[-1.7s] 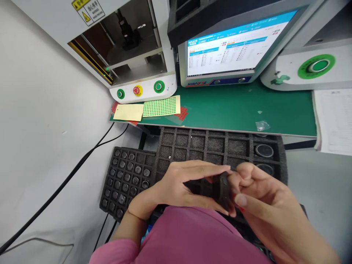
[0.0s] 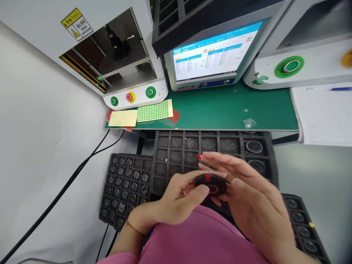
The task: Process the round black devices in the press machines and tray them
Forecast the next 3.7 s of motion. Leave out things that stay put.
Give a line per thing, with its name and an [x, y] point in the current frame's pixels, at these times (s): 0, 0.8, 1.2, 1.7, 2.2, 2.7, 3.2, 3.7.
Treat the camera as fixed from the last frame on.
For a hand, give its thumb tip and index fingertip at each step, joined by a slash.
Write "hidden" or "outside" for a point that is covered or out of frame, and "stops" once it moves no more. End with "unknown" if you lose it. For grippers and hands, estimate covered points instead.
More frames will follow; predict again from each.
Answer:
round black watch-like device: [210, 184] [218, 190] [213, 198] [214, 205] [218, 205] [220, 158] [205, 120] [207, 123]
left hand: [214, 187]/[229, 178] [220, 199]/[230, 182] [211, 188]/[225, 205] [211, 182]/[221, 218] [215, 181]/[223, 222] [188, 148]/[214, 162] [168, 163]/[172, 164] [198, 168]/[194, 159]
right hand: [232, 176]/[216, 159] [217, 187]/[215, 182] [211, 218]/[208, 182] [204, 224]/[208, 185] [221, 232]/[212, 183] [209, 163]/[212, 143] [198, 123]/[202, 119] [202, 160]/[211, 145]

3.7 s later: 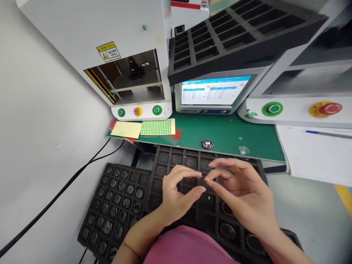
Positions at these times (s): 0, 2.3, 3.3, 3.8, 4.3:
round black watch-like device: hidden [149, 180] [215, 194] [206, 189] [221, 206]
left hand: [205, 186]/[202, 177] [146, 176]/[153, 177] [217, 216]/[214, 182] [209, 206]/[208, 170] [226, 237]/[223, 188]
right hand: [210, 178]/[220, 165] [209, 191]/[218, 177] [220, 189]/[219, 167] [232, 188]/[240, 177] [228, 209]/[235, 187]

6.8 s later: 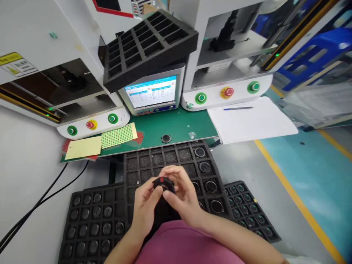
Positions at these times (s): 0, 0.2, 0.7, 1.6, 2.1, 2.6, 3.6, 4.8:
round black watch-like device: [166, 139] [166, 139] [166, 139] [166, 139] [166, 139] [164, 136] [163, 172] [159, 130]
round black watch-like device: [163, 185] [168, 192] [167, 201] [166, 200] [185, 170] [186, 147] [172, 141] [169, 132]
left hand: [165, 183]/[171, 183] [165, 185]/[173, 191] [162, 184]/[175, 207] [161, 184]/[174, 201] [165, 163]/[173, 167] [169, 140]/[167, 137] [169, 171]/[167, 175] [158, 132]/[160, 127]
right hand: [164, 190]/[166, 176] [169, 204]/[176, 180] [171, 210]/[179, 184] [170, 216]/[176, 185] [181, 175]/[190, 160] [183, 149]/[187, 142] [165, 177]/[155, 162] [164, 133]/[165, 128]

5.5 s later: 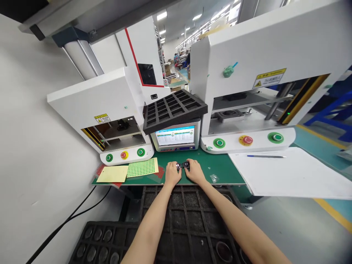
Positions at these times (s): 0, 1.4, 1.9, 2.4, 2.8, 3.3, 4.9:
round black watch-like device: [178, 166] [181, 170] [181, 170] [181, 170] [180, 169] [126, 134] hidden
round black watch-like device: [186, 165] [191, 169] [191, 169] [191, 169] [189, 168] [194, 168] hidden
round black watch-like device: [230, 113] [230, 113] [229, 135] [228, 160] [225, 167] stops

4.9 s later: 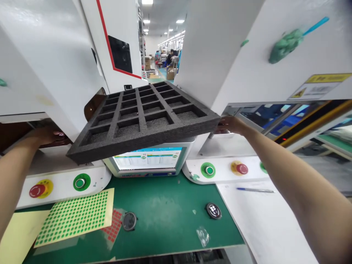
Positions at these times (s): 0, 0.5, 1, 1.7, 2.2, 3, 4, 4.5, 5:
round black watch-like device: [129, 221] [129, 221] [125, 224] outside hidden hidden [139, 227] outside outside
round black watch-like device: [213, 211] [213, 211] [213, 211] [213, 211] [213, 211] [213, 211] [210, 213] outside hidden
right hand: [214, 121]/[215, 121] [205, 142]/[206, 146] [144, 185]/[149, 183] unknown

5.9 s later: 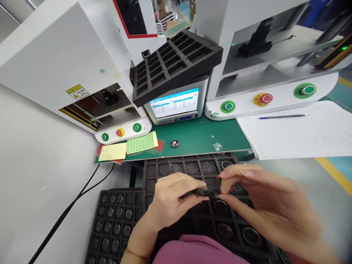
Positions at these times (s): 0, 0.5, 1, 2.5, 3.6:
round black watch-like device: [206, 193] [207, 188] [195, 171] [185, 175] [183, 172]
small clear plastic film: [217, 147] [217, 147] [217, 147] [216, 146] [203, 173]
left hand: [209, 199]/[209, 189] [209, 197]/[207, 187] [193, 172]/[195, 168] [191, 171]/[188, 171] [196, 168]/[191, 168]
right hand: [226, 191]/[237, 174] [229, 193]/[263, 177] [230, 197]/[238, 193] [216, 137]/[223, 134] [209, 166]/[224, 153]

